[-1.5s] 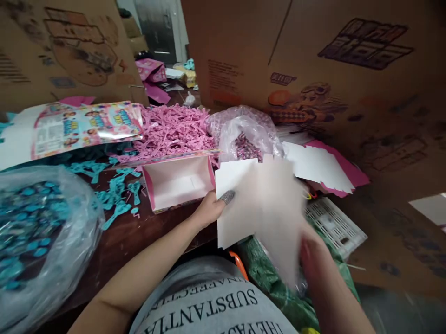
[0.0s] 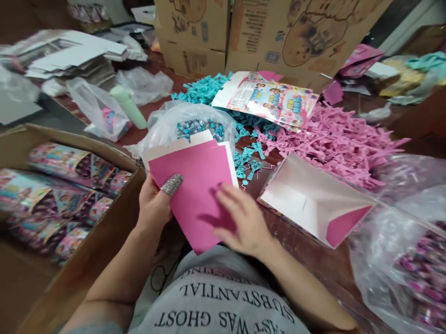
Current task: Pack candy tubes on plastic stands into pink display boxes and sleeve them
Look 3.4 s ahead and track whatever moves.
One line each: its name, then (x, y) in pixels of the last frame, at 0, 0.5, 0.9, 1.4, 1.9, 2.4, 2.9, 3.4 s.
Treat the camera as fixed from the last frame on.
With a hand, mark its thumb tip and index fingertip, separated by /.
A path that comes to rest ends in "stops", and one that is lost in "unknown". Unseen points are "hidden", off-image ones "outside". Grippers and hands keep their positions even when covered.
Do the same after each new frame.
pink cardboard insert: (197, 190) (253, 214) (260, 216) (276, 216) (278, 220) (275, 218) (277, 223) (278, 210)
left hand: (185, 175)/(178, 169) (243, 181)/(242, 171) (252, 180)/(254, 178) (278, 197)/(271, 206) (280, 196)/(271, 200) (272, 205)/(269, 206) (273, 199)/(264, 199) (228, 192)/(225, 193)
right hand: (210, 228)/(216, 188) (271, 189)/(269, 181) (276, 188)/(271, 188) (278, 188)/(268, 183) (280, 177)/(273, 191) (271, 193)/(270, 199) (272, 191)/(267, 196) (301, 192)/(295, 190)

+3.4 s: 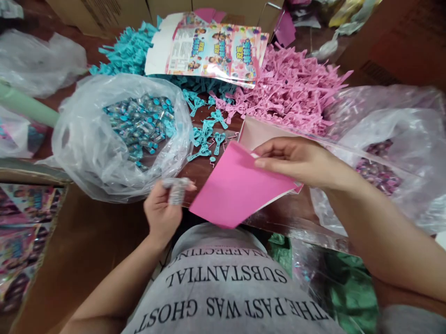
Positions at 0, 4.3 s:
printed pink display box: (275, 144) (297, 164)
left hand: (185, 183)/(185, 184) (251, 173)/(246, 163)

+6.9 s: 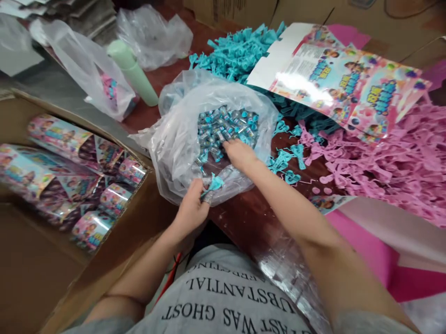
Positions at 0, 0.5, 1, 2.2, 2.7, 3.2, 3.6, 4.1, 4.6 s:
printed pink display box: (383, 241) (383, 241) (383, 241) (383, 241) (383, 241) (390, 235) (397, 234) (399, 237) (398, 243)
blue plastic stand: (215, 183) (222, 186) (216, 188) (236, 199) (271, 220) (310, 211) (340, 204) (344, 207) (348, 209)
blue-capped candy tube: (227, 146) (229, 178) (222, 182) (248, 192) (289, 220) (357, 202) (355, 203) (346, 205) (375, 210)
blue-capped candy tube: hidden hidden hidden (251, 206) (293, 242) (375, 218) (365, 214) (372, 216) (380, 219)
left hand: (210, 193)/(214, 191) (217, 189)/(220, 197) (204, 191)/(215, 188) (244, 207)/(241, 204) (285, 238)/(282, 225) (381, 214)/(370, 186) (381, 188)/(343, 196) (375, 189)/(338, 196) (386, 201)/(362, 206)
right hand: (231, 149)/(223, 147) (228, 186)/(228, 175) (219, 185)/(226, 187) (251, 207)/(245, 206) (310, 246)/(305, 218) (374, 228)/(361, 213) (361, 213)/(358, 206) (357, 211)/(350, 203) (377, 215)/(383, 207)

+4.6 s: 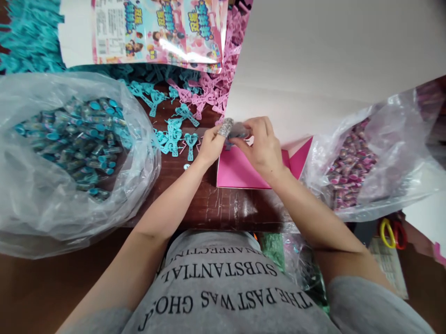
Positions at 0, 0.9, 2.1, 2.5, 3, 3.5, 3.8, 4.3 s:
printed pink display box: (265, 144) (272, 152) (272, 152) (272, 152) (272, 152) (272, 152) (272, 152) (270, 147)
blue-capped candy tube: (238, 131) (240, 144) (240, 144) (240, 144) (240, 144) (240, 144) (240, 144) hidden
blue plastic stand: hidden (157, 143) (109, 207) (100, 212) (116, 207) (167, 198) (214, 192) (237, 157)
blue-capped candy tube: hidden hidden (111, 196) (101, 197) (118, 191) (178, 185) (229, 183) (244, 154)
blue-capped candy tube: hidden hidden hidden (96, 168) (128, 199) (186, 193) (235, 190) (253, 155)
left hand: (230, 121)/(234, 133) (184, 152)/(186, 147) (105, 213)/(118, 207) (92, 216)/(103, 214) (122, 210)/(127, 204) (172, 202)/(174, 199) (221, 207)/(210, 174) (238, 130)/(233, 132)
right hand: (234, 135)/(239, 125) (129, 154)/(123, 148) (101, 209)/(116, 198) (90, 173)/(107, 168) (128, 205)/(126, 201) (181, 206)/(183, 191) (222, 200)/(221, 184) (240, 161)/(239, 156)

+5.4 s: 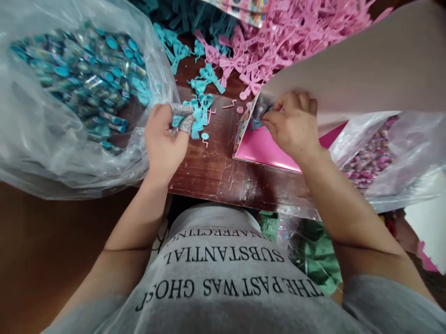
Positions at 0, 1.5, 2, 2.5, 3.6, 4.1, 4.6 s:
blue plastic stand: (183, 117) (116, 166) hidden hidden (175, 162) (169, 162) (169, 163)
blue-capped candy tube: hidden (120, 139) (203, 133) (213, 141) (189, 153) (178, 157) (184, 155)
left hand: (191, 118)/(186, 115) (116, 167)/(125, 166) unknown
right hand: (261, 118)/(261, 125) (120, 141)/(120, 131) (196, 128)/(200, 128) (218, 145)/(213, 137) (181, 154)/(176, 151) (175, 162)/(167, 155) (176, 160)/(169, 154)

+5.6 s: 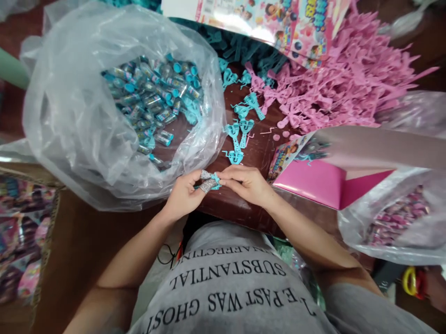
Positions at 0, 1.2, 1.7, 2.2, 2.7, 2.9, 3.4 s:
bag of blue candy tubes: (125, 107) (98, 100) (106, 103) (116, 111) (120, 108) stops
blue plastic stand: (215, 181) (92, 101) (116, 116) (192, 172) (200, 176) (203, 177) (197, 179)
blue-capped candy tube: (224, 177) hidden hidden hidden hidden hidden (283, 176)
pink plastic stand: hidden (240, 77) (236, 121) (244, 122) stops
blue plastic stand: (235, 158) (235, 158) (235, 158) (239, 171) (241, 175) (241, 175) (245, 167)
left hand: (212, 182)/(214, 182) (89, 103)/(90, 110) (118, 118)/(113, 124) (192, 175)/(190, 173) unknown
right hand: (219, 182)/(210, 177) (238, 78)/(237, 72) (226, 139)/(225, 126) (246, 169)/(235, 155) (243, 170)/(238, 160) (253, 176)/(246, 160) (279, 181)/(276, 172)

